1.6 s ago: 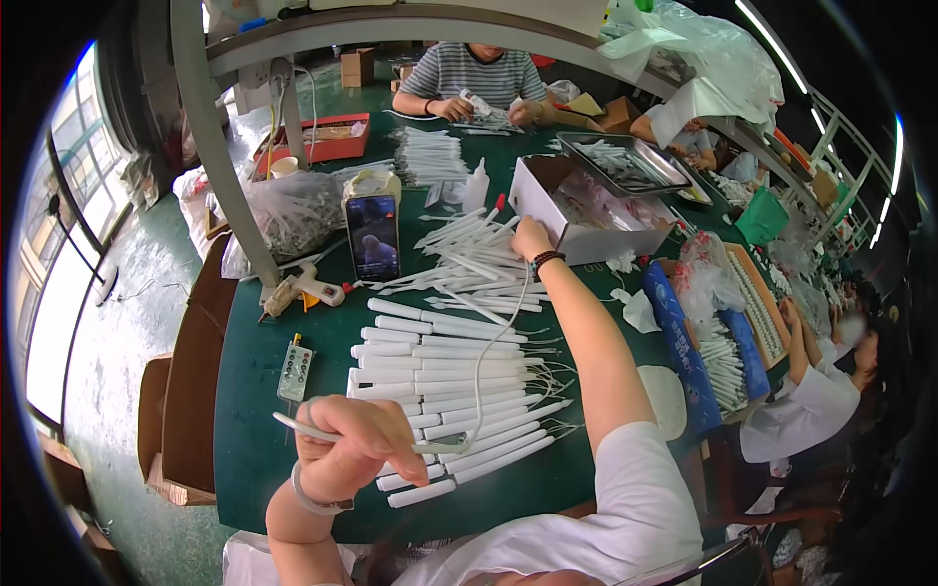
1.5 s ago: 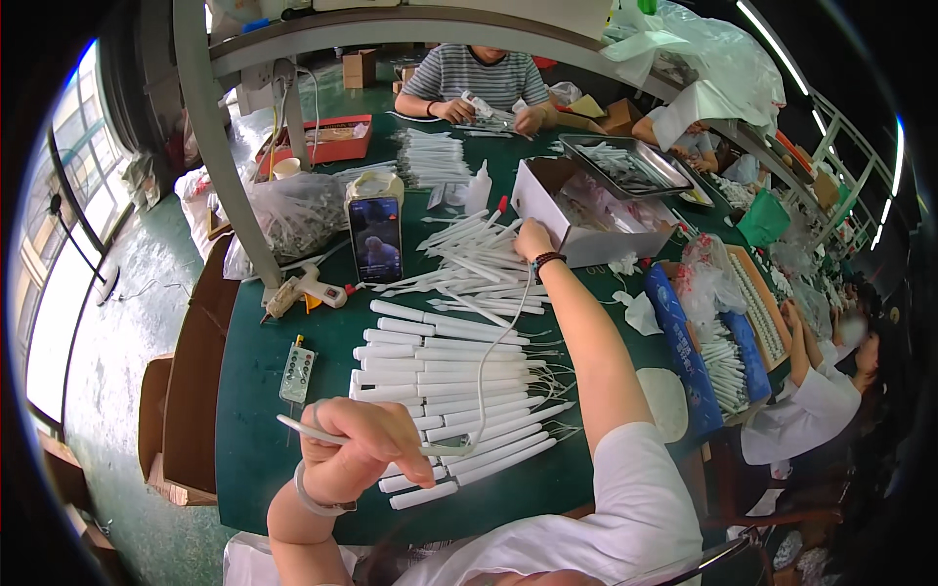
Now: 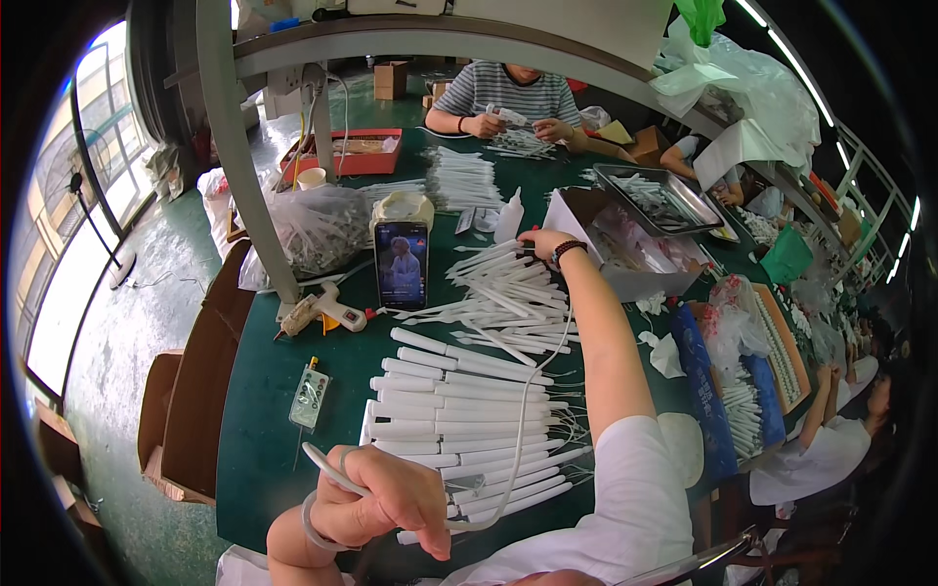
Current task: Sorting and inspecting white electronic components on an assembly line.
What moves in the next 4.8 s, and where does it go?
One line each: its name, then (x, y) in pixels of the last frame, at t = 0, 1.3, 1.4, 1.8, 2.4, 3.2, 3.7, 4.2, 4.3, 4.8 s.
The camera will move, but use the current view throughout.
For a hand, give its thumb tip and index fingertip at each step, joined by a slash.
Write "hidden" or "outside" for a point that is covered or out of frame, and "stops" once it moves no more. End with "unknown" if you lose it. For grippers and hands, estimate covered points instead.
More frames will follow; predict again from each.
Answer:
white charging cable: (523, 403) (500, 415) (507, 416) (481, 428) (467, 438) (493, 433) (475, 449) (414, 458) (408, 462) (391, 423)
left hand: (390, 513)/(403, 527) (370, 538)/(389, 550) (368, 546)/(390, 557) (375, 573)/(396, 582) (324, 583)/outside outside outside outside unknown
right hand: (548, 253)/(521, 238) (539, 242)/(517, 225) (545, 237)/(527, 221) (534, 239)/(526, 234) (521, 255)/(516, 247) (527, 257)/(512, 244) (517, 232)/(511, 223) (499, 191)/(495, 188) (500, 185)/(497, 182) (465, 226)/(465, 218)

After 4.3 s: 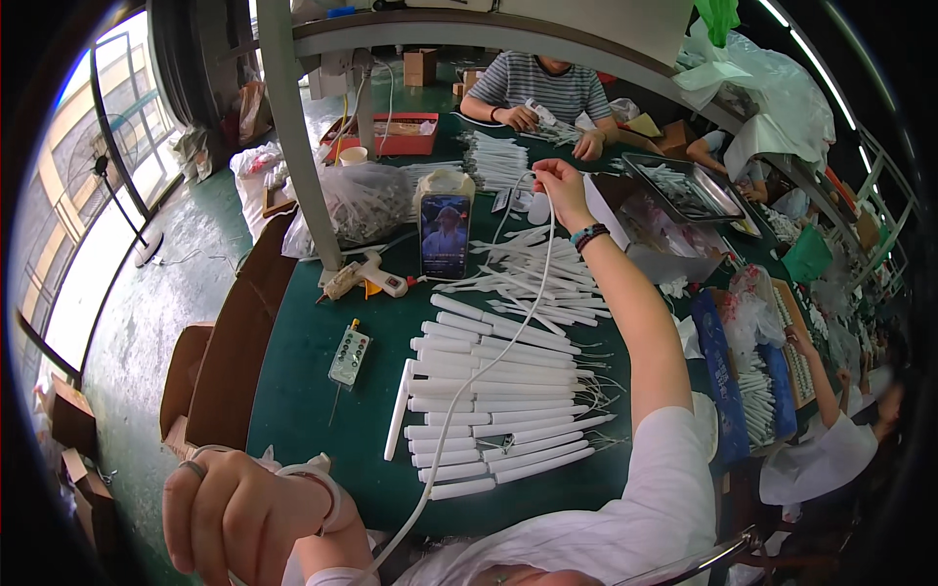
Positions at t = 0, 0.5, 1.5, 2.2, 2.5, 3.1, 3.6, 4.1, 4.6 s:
white charging cable: (453, 406) (436, 373) (419, 268) (371, 260) (366, 265) (366, 262) (375, 257) (372, 257) (372, 266)
left hand: (183, 551)/(189, 555) (265, 398)/(308, 402) (411, 304)/(374, 237) (410, 399)/(392, 303) (409, 410)/(396, 313) (413, 420)/(401, 319) (422, 433)/(418, 336) (452, 438)/(450, 345) (449, 429)/(459, 350)
right hand: (538, 168)/(535, 165) (506, 203)/(505, 197) (395, 75)/(401, 88) (393, 59)/(384, 74) (394, 65)/(385, 81) (381, 65)/(387, 61) (379, 59)/(387, 55) (370, 61)/(376, 52) (361, 60)/(379, 43)

